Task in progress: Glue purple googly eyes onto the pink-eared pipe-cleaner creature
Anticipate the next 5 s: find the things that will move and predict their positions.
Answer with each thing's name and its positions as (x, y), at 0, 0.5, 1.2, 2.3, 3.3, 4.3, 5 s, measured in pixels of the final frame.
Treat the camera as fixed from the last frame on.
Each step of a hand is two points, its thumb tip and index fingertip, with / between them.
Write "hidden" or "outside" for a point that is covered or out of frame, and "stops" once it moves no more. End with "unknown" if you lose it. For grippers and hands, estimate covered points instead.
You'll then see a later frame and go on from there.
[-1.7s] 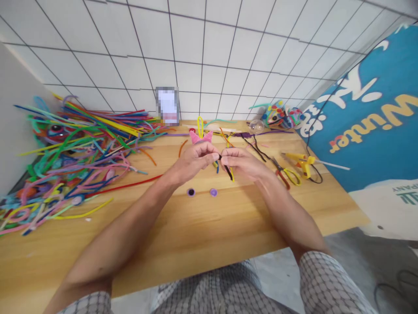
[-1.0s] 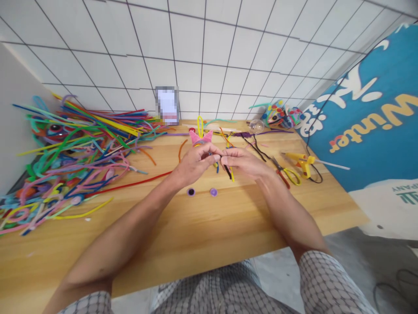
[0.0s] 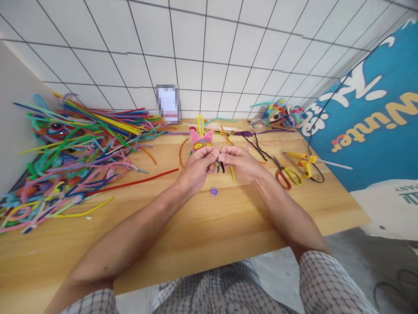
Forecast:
short black pipe cleaner: (221, 164) (225, 164) (223, 163) (224, 164) (221, 162) (218, 152) (217, 151)
left hand: (225, 151)/(216, 156) (226, 156)/(218, 157) (224, 155)/(217, 157) (223, 155)/(216, 157) (221, 161)/(214, 163) (217, 152)/(215, 155) (218, 149)/(214, 154)

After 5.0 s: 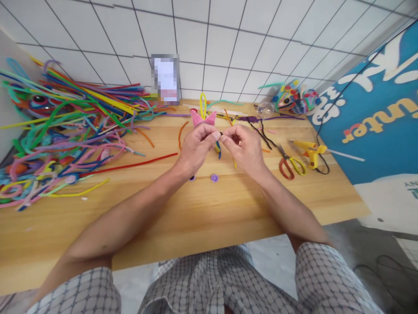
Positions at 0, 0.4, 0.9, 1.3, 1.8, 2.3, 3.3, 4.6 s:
left hand: (222, 131)/(217, 137) (219, 139)/(216, 143) (220, 143)/(217, 147) (223, 132)/(217, 138) (223, 139)/(221, 141) (222, 132)/(219, 138) (222, 136)/(219, 142) (224, 136)/(220, 138)
right hand: (218, 133)/(225, 141) (221, 137)/(226, 143) (227, 138)/(227, 144) (221, 135)/(226, 141) (228, 138)/(230, 142) stops

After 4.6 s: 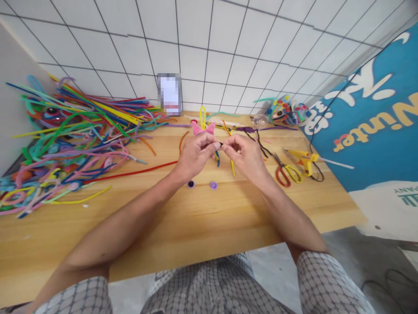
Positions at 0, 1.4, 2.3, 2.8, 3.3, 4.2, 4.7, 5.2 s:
right hand: (223, 146)/(224, 150) (218, 144)/(221, 142) (223, 142)/(224, 142) (225, 143)/(226, 150) (219, 143)/(224, 138) (223, 144)/(223, 147) (219, 146)/(218, 137) (219, 146)/(219, 139)

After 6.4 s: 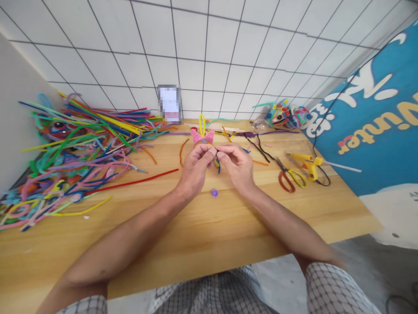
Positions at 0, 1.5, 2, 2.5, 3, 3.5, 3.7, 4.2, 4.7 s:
short black pipe cleaner: (217, 152) (218, 155) (218, 152) (228, 164) (217, 178) (209, 175) stops
yellow hot glue gun: (310, 163) (310, 163) (310, 163) (310, 163) (310, 163) (305, 150) (278, 145) (244, 160) (242, 163)
left hand: (218, 149)/(213, 154) (219, 154)/(215, 156) (220, 150)/(215, 154) (230, 163)/(223, 165) (220, 180)/(212, 180) (210, 176)/(205, 178) (212, 174)/(209, 176) stops
right hand: (217, 152)/(215, 149) (214, 155)/(219, 151) (216, 152)/(219, 152) (234, 164)/(230, 161) (309, 171)/(322, 179) (298, 161)/(301, 159) (263, 156)/(271, 157) (238, 166)/(244, 169) (240, 169)/(245, 174)

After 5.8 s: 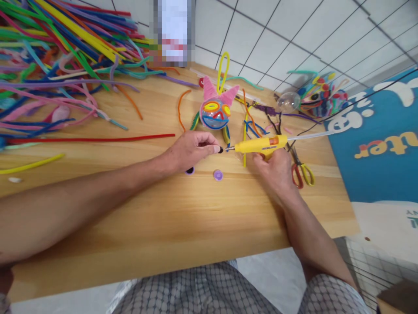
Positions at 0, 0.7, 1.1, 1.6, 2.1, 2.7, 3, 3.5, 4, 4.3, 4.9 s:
short black pipe cleaner: (221, 149) (221, 148) (220, 148) (218, 142) (217, 143) (217, 142) (218, 145) (218, 147) (217, 146) (220, 148) (228, 160)
yellow hot glue gun: (262, 146) (261, 146) (258, 147) (357, 134) (331, 154) (336, 156) stops
left hand: (219, 149)/(217, 153) (219, 149)/(216, 152) (220, 148)/(216, 150) (219, 144)/(212, 142) (218, 143)/(211, 144) (219, 145)/(211, 143) (219, 147)/(213, 146) (220, 148)/(211, 147) (220, 147)/(210, 147) (222, 149)/(214, 149) (230, 161)/(222, 162)
right hand: (255, 153)/(260, 160) (255, 154)/(258, 160) (251, 155)/(255, 161) (334, 138)/(329, 140) (320, 155)/(326, 158) (243, 151)/(243, 147) (227, 156)/(227, 154) (227, 159)/(223, 159) (226, 159)/(223, 162) (225, 160)/(224, 162) (228, 167)/(231, 168)

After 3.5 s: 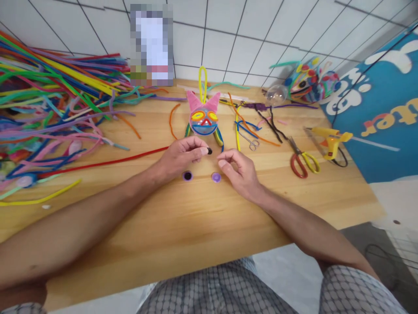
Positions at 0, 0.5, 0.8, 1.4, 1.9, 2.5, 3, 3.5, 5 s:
short black pipe cleaner: (210, 151) (208, 150) (210, 152) (217, 162) (217, 162) (217, 162) (218, 161) (216, 158) (217, 161)
left hand: (211, 152)/(204, 153) (211, 151)/(203, 153) (212, 153)/(206, 154) (217, 163)/(213, 164) (218, 162)/(213, 164) (221, 164)/(212, 164) (222, 162)/(212, 164) (220, 158)/(211, 162) (222, 162)/(213, 165)
right hand: (220, 161)/(217, 162) (219, 161)/(217, 164) (219, 162)/(218, 164) (219, 169)/(222, 169) (221, 168)/(221, 165) (220, 167)/(219, 164) (219, 166)/(220, 166) (220, 166)/(229, 177) (218, 165)/(218, 165)

